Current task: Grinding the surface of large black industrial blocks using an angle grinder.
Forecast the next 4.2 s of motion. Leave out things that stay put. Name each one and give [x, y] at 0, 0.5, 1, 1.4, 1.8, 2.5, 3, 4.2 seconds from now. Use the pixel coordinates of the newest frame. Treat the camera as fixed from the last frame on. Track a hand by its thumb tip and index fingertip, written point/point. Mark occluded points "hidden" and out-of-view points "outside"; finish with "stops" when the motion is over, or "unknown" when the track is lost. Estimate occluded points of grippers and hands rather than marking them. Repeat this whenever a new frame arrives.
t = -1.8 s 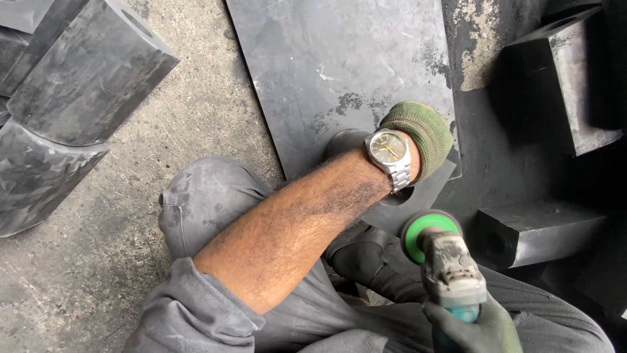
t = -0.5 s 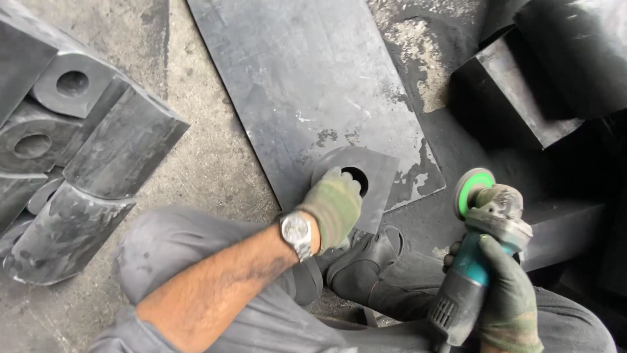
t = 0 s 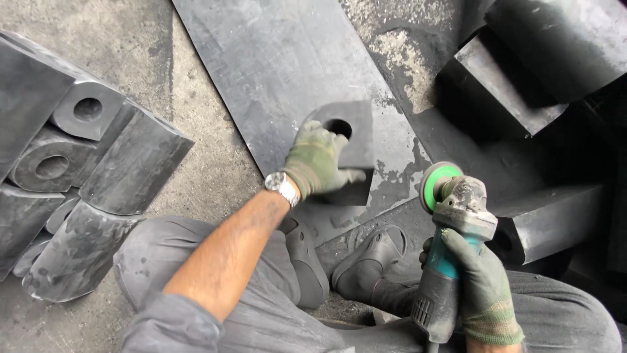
teal angle grinder with green disc: [456, 245] [396, 215] [350, 193] [318, 177] [297, 181] [293, 184] [340, 184] [316, 185]
black D-shaped block with bore hole: [338, 152] [331, 152] [340, 161] [346, 166] [357, 175] [355, 178] [335, 167] [337, 173]
left hand: [360, 180]/[334, 151] [311, 136]/[285, 119] [307, 156]/[300, 158] [310, 189]/[300, 170] [315, 203]/[315, 196] [305, 202]/[309, 193] [311, 200]/[295, 180] [305, 195]/[296, 185]

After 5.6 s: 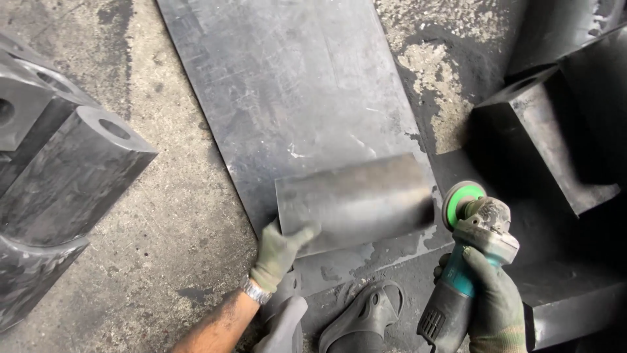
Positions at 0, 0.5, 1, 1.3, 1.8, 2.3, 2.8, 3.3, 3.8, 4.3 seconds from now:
teal angle grinder with green disc: [474, 257] [462, 249] [424, 248] [403, 249] [338, 285] [313, 290] [355, 271] [350, 272] [434, 247] [423, 249]
black D-shaped block with bore hole: [355, 204] [335, 164] [300, 123] [296, 116] [341, 169] [343, 171] stops
left hand: [312, 225]/[306, 218] [318, 223]/[296, 225] [241, 126]/[248, 129] [241, 119]/[251, 124] [286, 175]/[295, 177] [290, 175]/[294, 189] [285, 173]/[293, 176] [281, 175]/[288, 171] stops
right hand: [471, 252]/[458, 247] [458, 249]/[446, 248] [419, 248]/[414, 246] [393, 257]/[395, 254] [324, 310]/[340, 276] [292, 308]/[312, 274] [337, 292]/[349, 274] [335, 291]/[345, 273] [420, 250]/[423, 246] [409, 255]/[411, 249]

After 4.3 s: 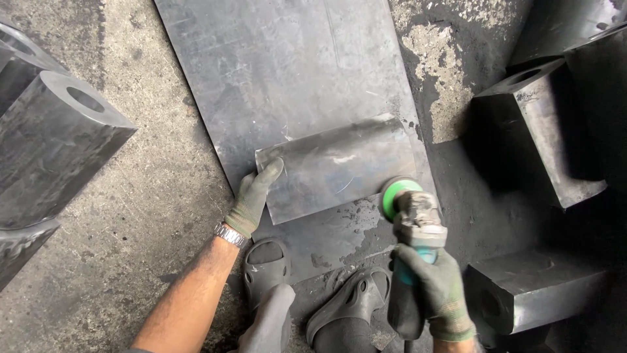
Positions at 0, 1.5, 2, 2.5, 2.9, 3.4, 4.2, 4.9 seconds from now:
teal angle grinder with green disc: [418, 245] hidden hidden [497, 310] [520, 341] outside [385, 296] [372, 289]
black D-shaped block with bore hole: [336, 169] [313, 178] [271, 149] [270, 139] [363, 179] [408, 262] [378, 174] [371, 180]
left hand: [277, 164]/[280, 164] [306, 164]/[286, 185] [239, 137]/[193, 120] [339, 173]/[344, 161] [348, 194]/[357, 176] [398, 316]/[393, 271] [370, 144]/[364, 128] [367, 150]/[366, 140]

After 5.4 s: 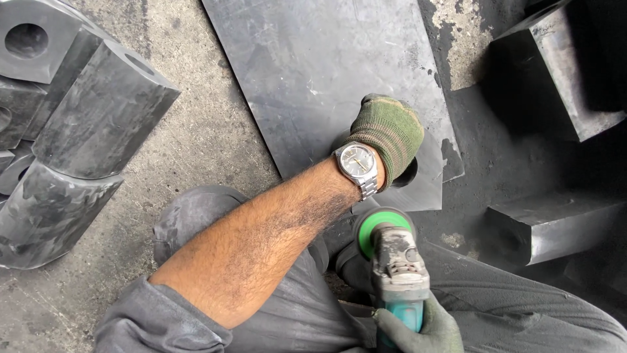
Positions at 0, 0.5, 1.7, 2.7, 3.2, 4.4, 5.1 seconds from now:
teal angle grinder with green disc: [400, 279] [387, 287] [448, 282] [419, 304] [400, 303] [433, 294] [407, 273]
black D-shaped block with bore hole: [402, 176] [403, 178] [395, 179] [387, 210] [392, 205] [397, 204] [400, 199]
left hand: [397, 157]/[393, 144] [395, 158]/[392, 144] [389, 144]/[385, 139] [402, 181]/[430, 181] [399, 172]/[401, 155] [392, 156]/[392, 149] [395, 150]/[393, 146]
right hand: [378, 314]/[398, 280] [374, 321]/[389, 282] [427, 306]/[436, 287] [401, 339]/[422, 295] [387, 336]/[403, 296] [416, 319]/[426, 298] [395, 296]/[403, 274]

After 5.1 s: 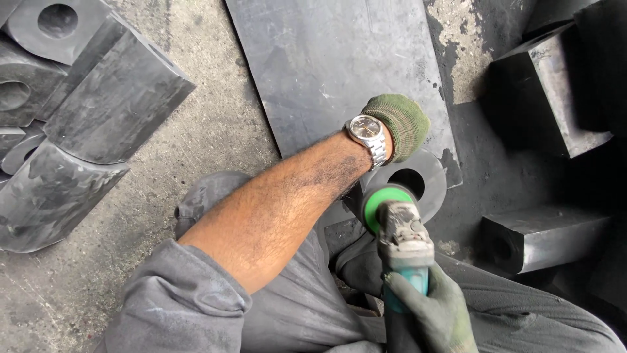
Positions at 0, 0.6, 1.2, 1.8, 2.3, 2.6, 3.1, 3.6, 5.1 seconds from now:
teal angle grinder with green disc: [406, 257] [416, 251] [430, 272] [420, 275] [403, 268] [444, 267] [456, 272] [447, 276] [399, 298]
right hand: [395, 277]/[401, 260] [404, 267]/[406, 254] [414, 292]/[422, 274] [404, 296]/[416, 279] [391, 288]/[402, 270] [429, 285]/[432, 273] [440, 290]/[444, 279] [430, 301]/[435, 280] [392, 326]/[403, 295]

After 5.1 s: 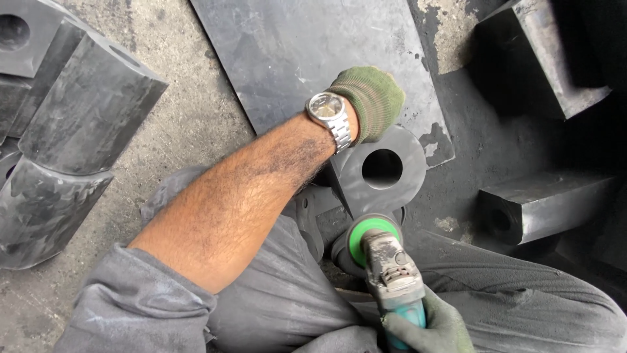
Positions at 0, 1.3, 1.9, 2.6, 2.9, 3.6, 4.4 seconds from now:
teal angle grinder with green disc: [395, 284] [400, 263] [413, 256] [433, 239] [442, 242] [409, 271] [508, 249]
left hand: [370, 117]/[372, 112] [370, 118]/[371, 114] [367, 122]/[366, 115] [366, 123]/[366, 118] [365, 123]/[363, 119] [368, 131]/[370, 124] [363, 154]/[353, 137]
right hand: [388, 313]/[399, 280] [394, 289]/[401, 263] [405, 283]/[409, 259] [421, 268]/[426, 250] [430, 271]/[430, 251] [408, 300]/[413, 271] [505, 259]/[488, 242]

